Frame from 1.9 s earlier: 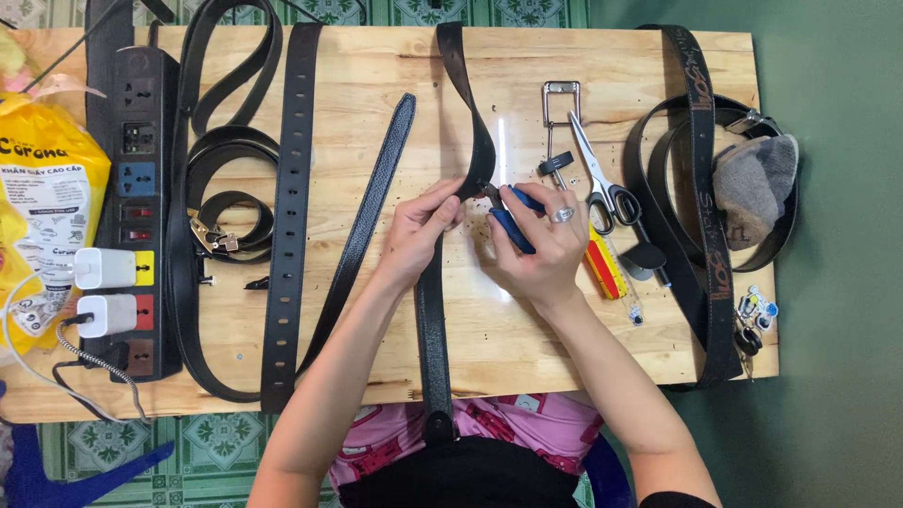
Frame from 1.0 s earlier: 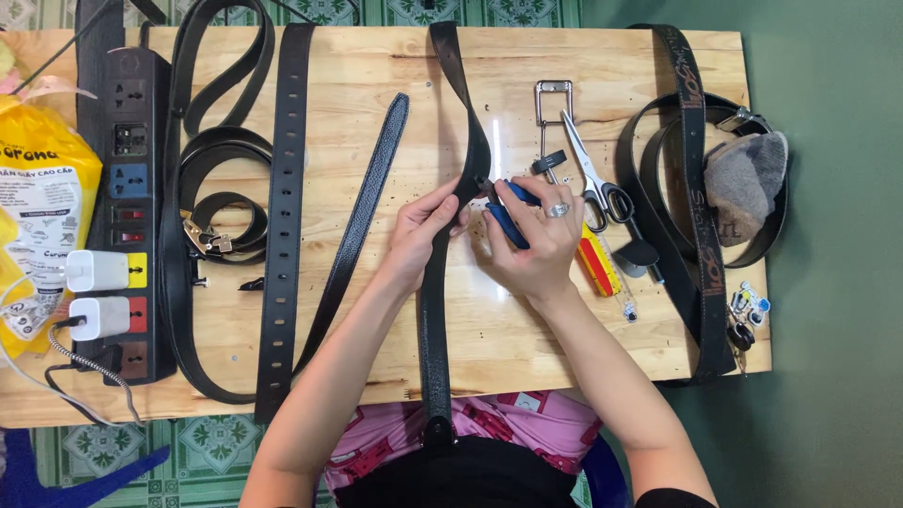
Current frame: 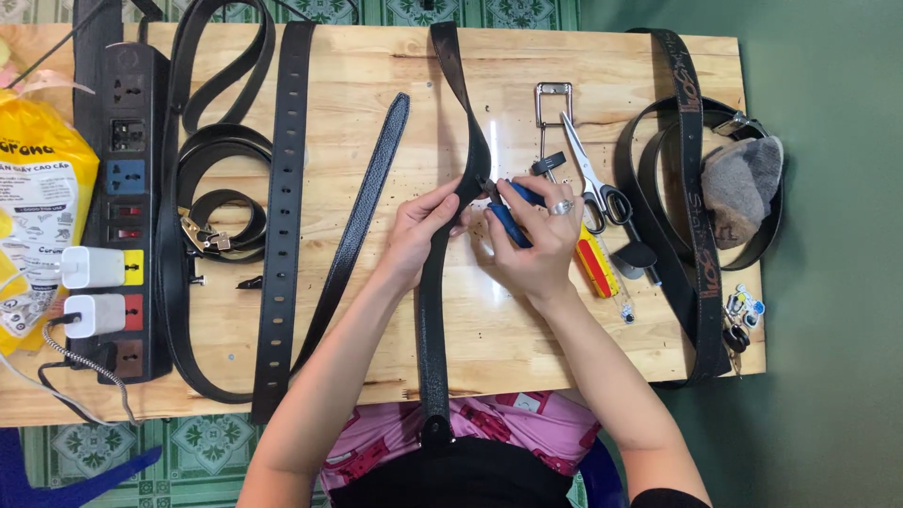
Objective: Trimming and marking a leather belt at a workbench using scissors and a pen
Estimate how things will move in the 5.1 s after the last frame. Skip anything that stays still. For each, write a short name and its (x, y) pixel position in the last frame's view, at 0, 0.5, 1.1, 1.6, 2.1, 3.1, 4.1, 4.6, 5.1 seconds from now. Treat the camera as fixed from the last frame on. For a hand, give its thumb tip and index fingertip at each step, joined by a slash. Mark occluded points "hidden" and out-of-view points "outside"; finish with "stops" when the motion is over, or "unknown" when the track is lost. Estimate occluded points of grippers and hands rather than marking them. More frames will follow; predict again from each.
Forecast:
black leather belt strap: (449, 219) (450, 216) (448, 217) (434, 218) (433, 219) (427, 214) (436, 216) (434, 216) (428, 216)
right hand: (487, 207)/(497, 183) (510, 200)/(521, 172) (493, 207)/(505, 184) (493, 206)/(503, 185) (490, 207)/(499, 184) (484, 210)/(491, 193) (499, 207)/(508, 182) (486, 214)/(495, 195) (484, 209)/(493, 191)

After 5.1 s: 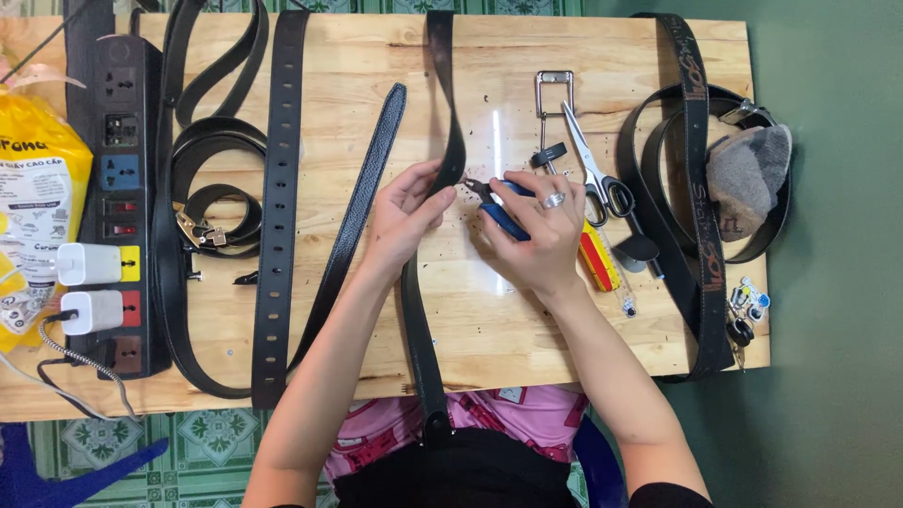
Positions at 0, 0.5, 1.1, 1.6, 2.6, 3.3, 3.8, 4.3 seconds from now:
black leather belt strap: (425, 210) (415, 205) (437, 210) (443, 215) (447, 227) (431, 237) stops
blue-handled cutting pliers: (495, 202) (489, 202) (504, 200) (497, 204) (493, 207) (479, 225) (458, 229) (475, 233)
left hand: (455, 190)/(450, 161) (449, 187)/(427, 154) (449, 182)/(467, 180) (459, 200)/(455, 175) (470, 212)/(455, 178) (449, 209)/(447, 184) stops
right hand: (480, 203)/(490, 184) (475, 205)/(479, 190) (488, 200)/(502, 182) (480, 203)/(495, 184) (478, 207)/(475, 207) (461, 257)/(493, 196) (456, 241)/(456, 205) (460, 247)/(472, 202)

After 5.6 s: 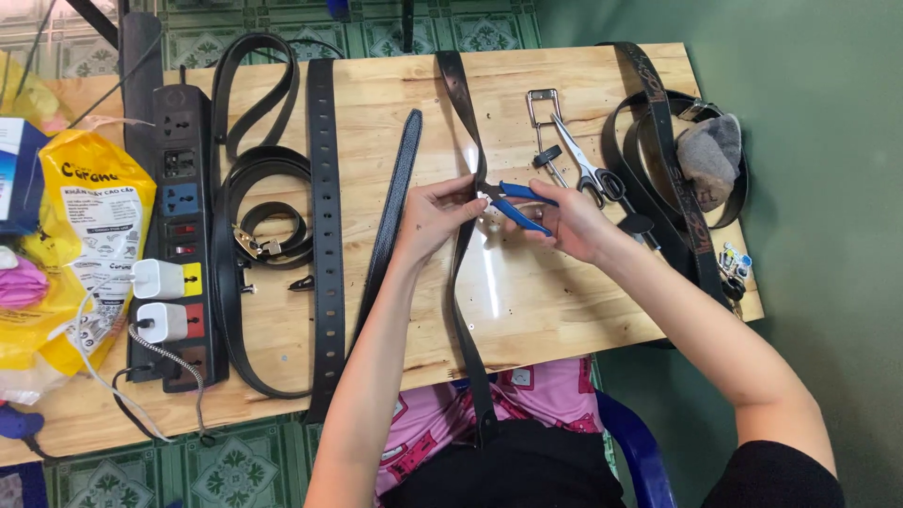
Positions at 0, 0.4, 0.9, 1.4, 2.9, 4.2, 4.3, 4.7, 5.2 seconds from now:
black leather belt strap: (468, 224) (470, 227) (471, 230) (470, 230) (460, 203) (472, 202) (469, 203) stops
blue-handled cutting pliers: (514, 202) (510, 191) (516, 205) (507, 203) (520, 182) (515, 189) (528, 187) (518, 181) (513, 184)
left hand: (491, 204)/(475, 174) (491, 202)/(478, 173) (496, 209)/(481, 176) (491, 205)/(478, 175) (464, 177)/(464, 185) (473, 182)/(478, 174) (465, 179)/(474, 175) (470, 178)/(474, 169) (482, 182)/(475, 166)
right hand: (532, 183)/(504, 201) (528, 212)/(503, 198) (527, 186)/(511, 199) (518, 208)/(498, 195) (508, 196)/(516, 173) (502, 193)/(507, 182) (515, 191)/(519, 181) (502, 187)/(512, 177) (498, 187)/(506, 180)

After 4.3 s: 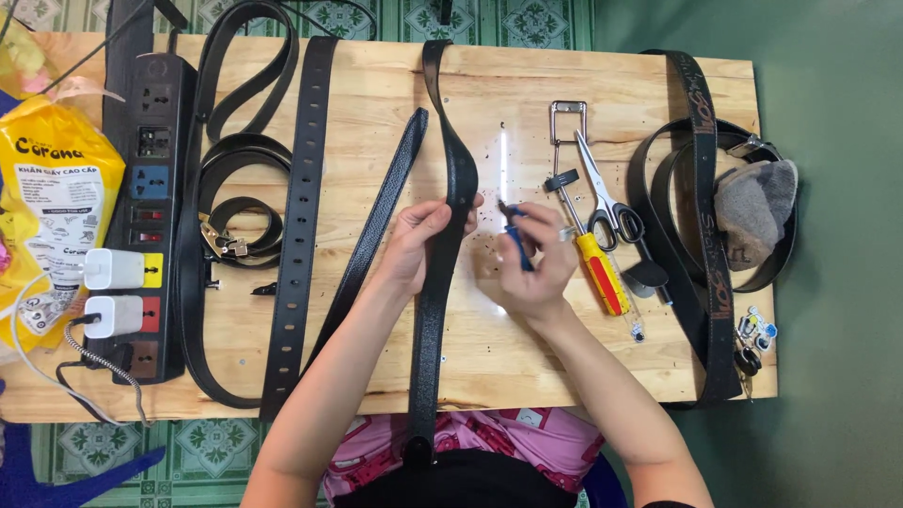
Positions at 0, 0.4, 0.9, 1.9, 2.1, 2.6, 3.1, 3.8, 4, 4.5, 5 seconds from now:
blue-handled cutting pliers: (516, 231) (502, 227) (499, 226) (507, 219) (511, 222) (504, 227) (500, 229) (509, 227) (503, 228) stops
left hand: (450, 207)/(462, 203) (455, 208)/(461, 198) (468, 214)/(464, 194) (453, 200)/(466, 195) (454, 203)/(467, 196) (464, 217)/(464, 202) (457, 209)/(466, 203) stops
right hand: (500, 234)/(507, 222) (482, 231)/(495, 222) (481, 227)/(491, 221) (528, 204)/(516, 215) (496, 217)/(506, 210) (484, 226)/(499, 212) (482, 225)/(496, 203) (490, 230)/(518, 195) (481, 230)/(503, 198) stops

